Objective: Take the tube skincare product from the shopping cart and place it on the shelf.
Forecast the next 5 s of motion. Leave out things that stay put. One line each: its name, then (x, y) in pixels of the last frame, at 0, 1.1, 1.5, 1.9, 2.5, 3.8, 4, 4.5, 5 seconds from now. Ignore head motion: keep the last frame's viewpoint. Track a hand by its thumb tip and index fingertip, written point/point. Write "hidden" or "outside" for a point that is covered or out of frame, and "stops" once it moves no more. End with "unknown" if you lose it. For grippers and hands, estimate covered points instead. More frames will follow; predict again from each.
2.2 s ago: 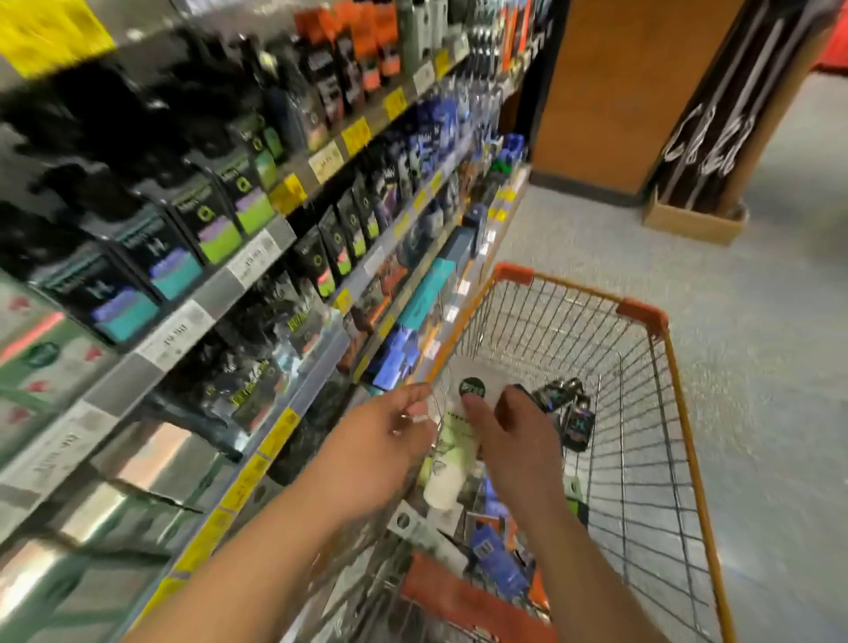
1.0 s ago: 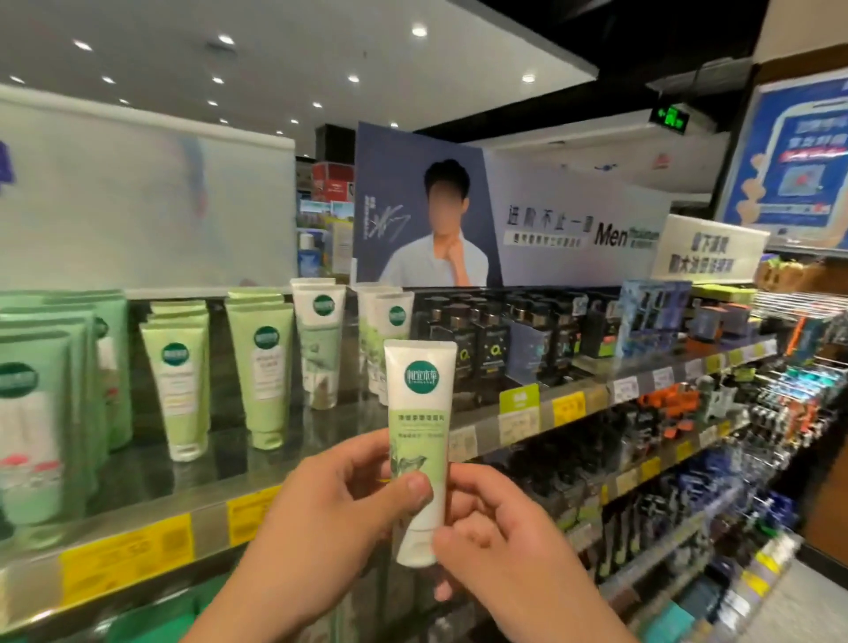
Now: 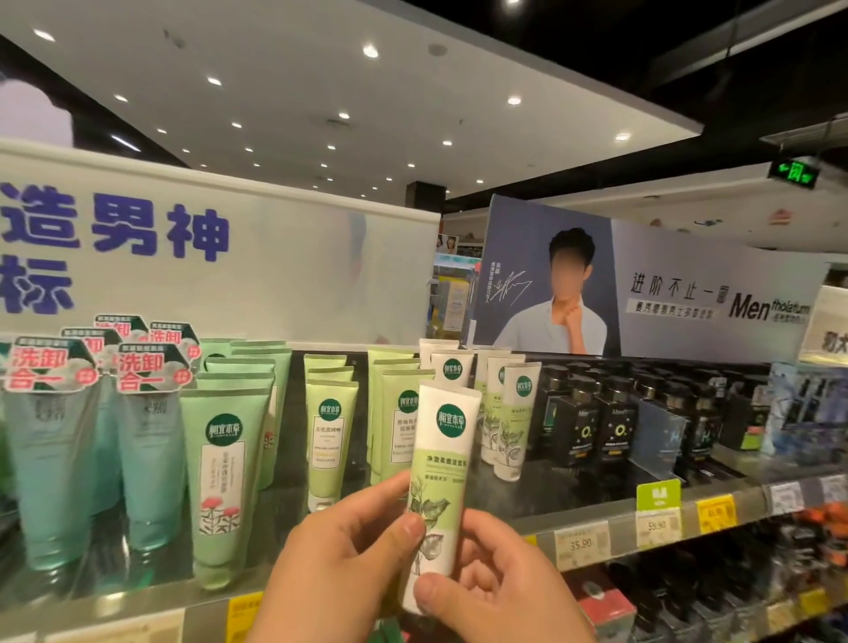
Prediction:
white and lime-green leaf-print tube: (440, 493) (542, 435) (541, 431) (540, 430) (537, 437) stops
left hand: (420, 531)/(433, 476) (422, 507)/(434, 474) (417, 506)/(431, 479) (418, 509)/(429, 487) (502, 583)/(500, 517) outside outside outside outside
right hand: (416, 602)/(422, 522) (515, 480)/(538, 468) (519, 474)/(539, 460) (513, 474)/(547, 453) (583, 509)/(605, 484) outside outside outside outside

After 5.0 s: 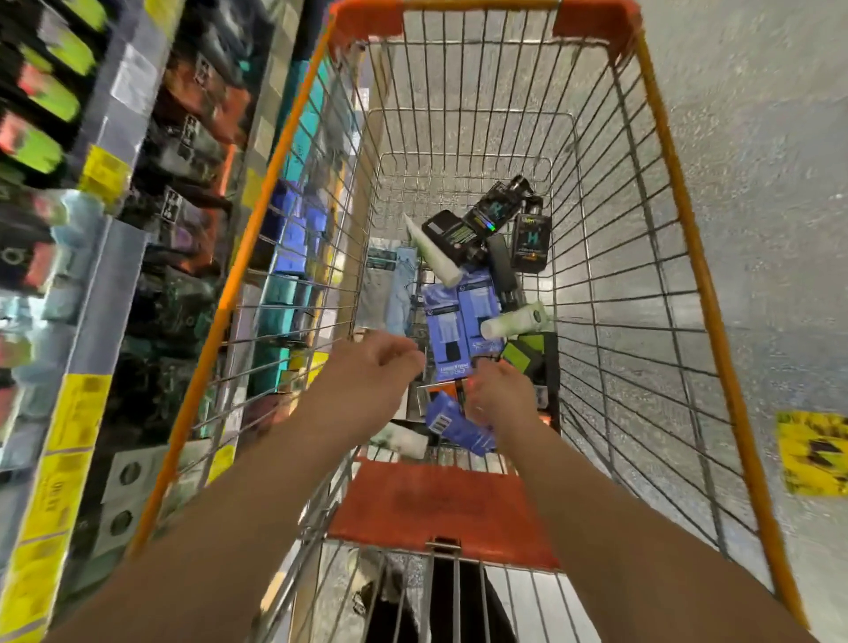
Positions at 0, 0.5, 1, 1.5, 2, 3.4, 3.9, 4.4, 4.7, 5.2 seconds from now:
small light green tube: (514, 322) (514, 322) (524, 316) (451, 306) hidden hidden hidden hidden hidden hidden
left hand: (421, 349)/(423, 347) (431, 347)/(431, 346) (418, 364)/(416, 358) (406, 383)/(408, 379) unknown
right hand: (478, 369)/(472, 381) (479, 319)/(503, 300) (497, 312)/(513, 308) (441, 350)/(444, 357) unknown

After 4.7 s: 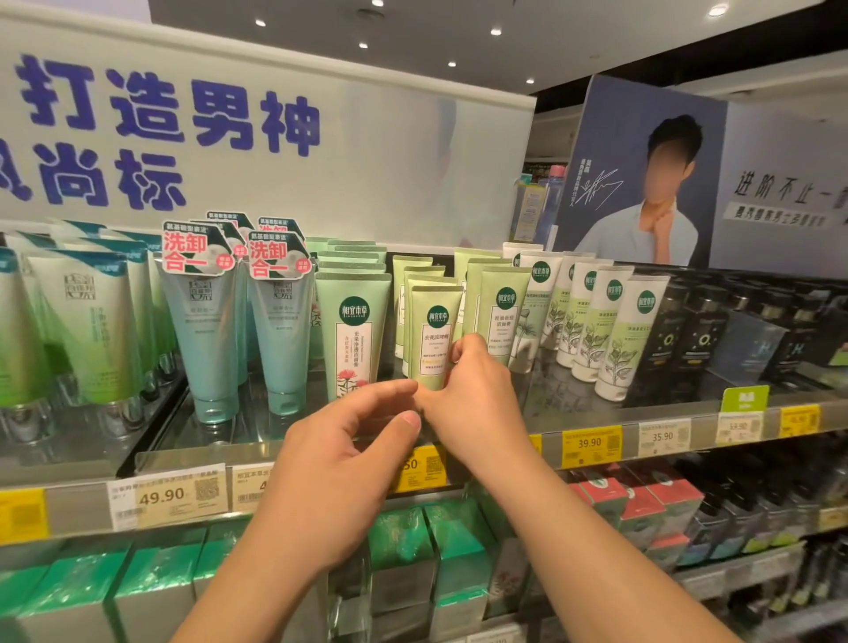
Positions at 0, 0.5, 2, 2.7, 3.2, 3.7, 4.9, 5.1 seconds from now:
left hand: (417, 405)/(423, 380) (440, 422)/(452, 387) outside outside outside outside outside outside
right hand: (414, 384)/(444, 362) (427, 372)/(462, 344) outside outside outside outside outside outside

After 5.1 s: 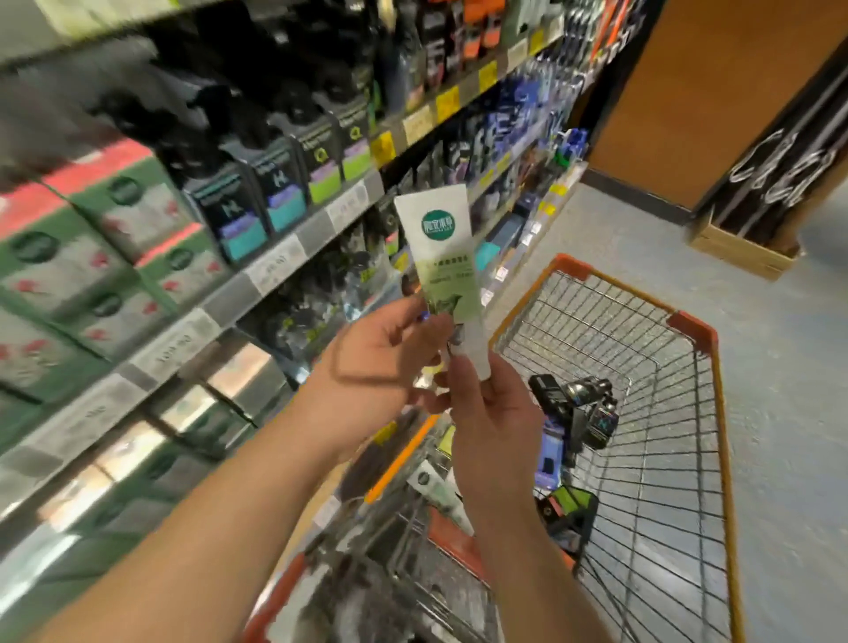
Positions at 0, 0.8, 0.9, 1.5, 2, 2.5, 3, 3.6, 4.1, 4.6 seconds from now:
white and lime-green leaf-print tube: (448, 281) outside hidden hidden hidden hidden hidden hidden hidden hidden
left hand: (459, 321)/(475, 317) outside outside unknown
right hand: (463, 358)/(452, 347) outside outside outside outside outside outside (99, 175)/(164, 117) (616, 473)/(635, 437) (709, 546)/(724, 523)

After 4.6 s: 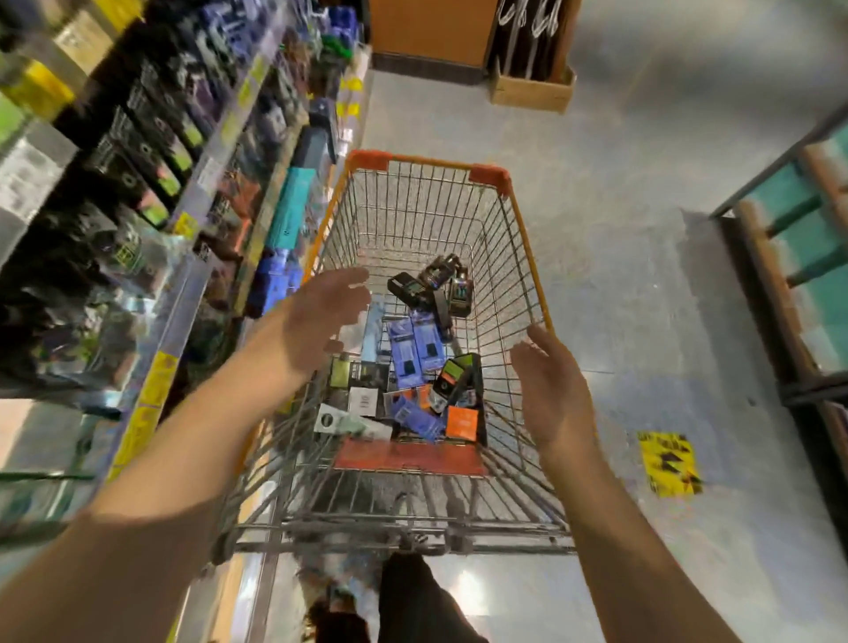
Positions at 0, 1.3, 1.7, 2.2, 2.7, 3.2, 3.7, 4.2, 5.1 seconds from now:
white and sage-green tube: (352, 424) (352, 424) (352, 424) (352, 424) (350, 424) (344, 420) (360, 394) (171, 289) hidden
left hand: (366, 294)/(376, 277) (338, 300)/(338, 301) (355, 324)/(354, 334) (348, 352)/(360, 365) (346, 360)/(349, 370) (332, 371)/(336, 367) (331, 390)/(337, 380) (186, 345)/(200, 314) unknown
right hand: (513, 349)/(523, 326) (491, 347)/(487, 335) (404, 366)/(405, 360) (369, 425)/(372, 414) (367, 435)/(378, 428) (352, 428)/(369, 429) (366, 395)/(376, 419) (224, 347)/(225, 348) unknown

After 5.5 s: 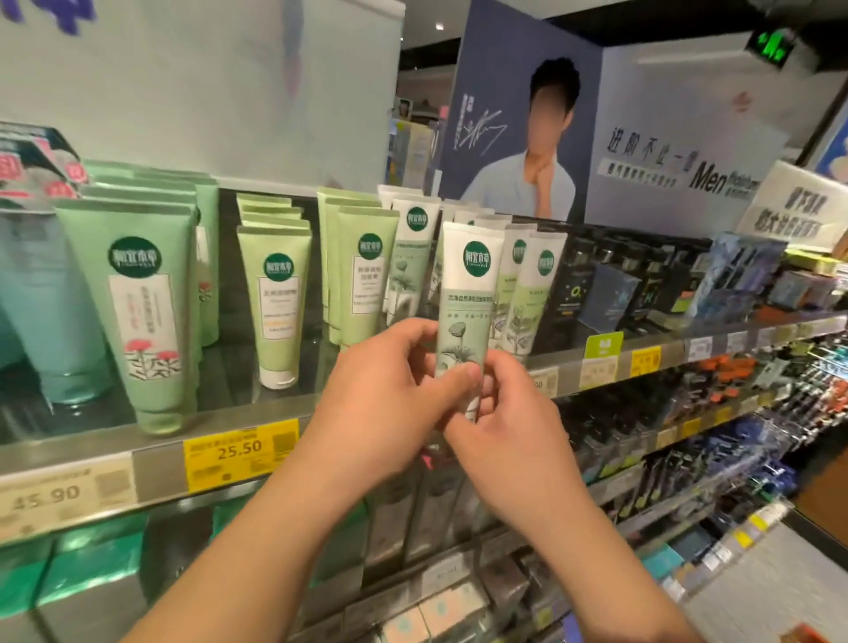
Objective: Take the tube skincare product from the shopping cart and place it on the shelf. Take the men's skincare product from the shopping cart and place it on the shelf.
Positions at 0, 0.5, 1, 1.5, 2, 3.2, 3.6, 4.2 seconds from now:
white and sage-green tube: (466, 316) (453, 259) (427, 270) (424, 270) (430, 289) hidden hidden hidden
left hand: (477, 370)/(466, 351) (392, 326)/(388, 302) (365, 330)/(363, 303) (372, 335)/(370, 304) (493, 432)/(496, 366) outside outside outside
right hand: (448, 412)/(448, 372) (405, 322)/(447, 288) (403, 329)/(433, 298) (391, 325)/(438, 295) (516, 383)/(532, 350) outside outside outside

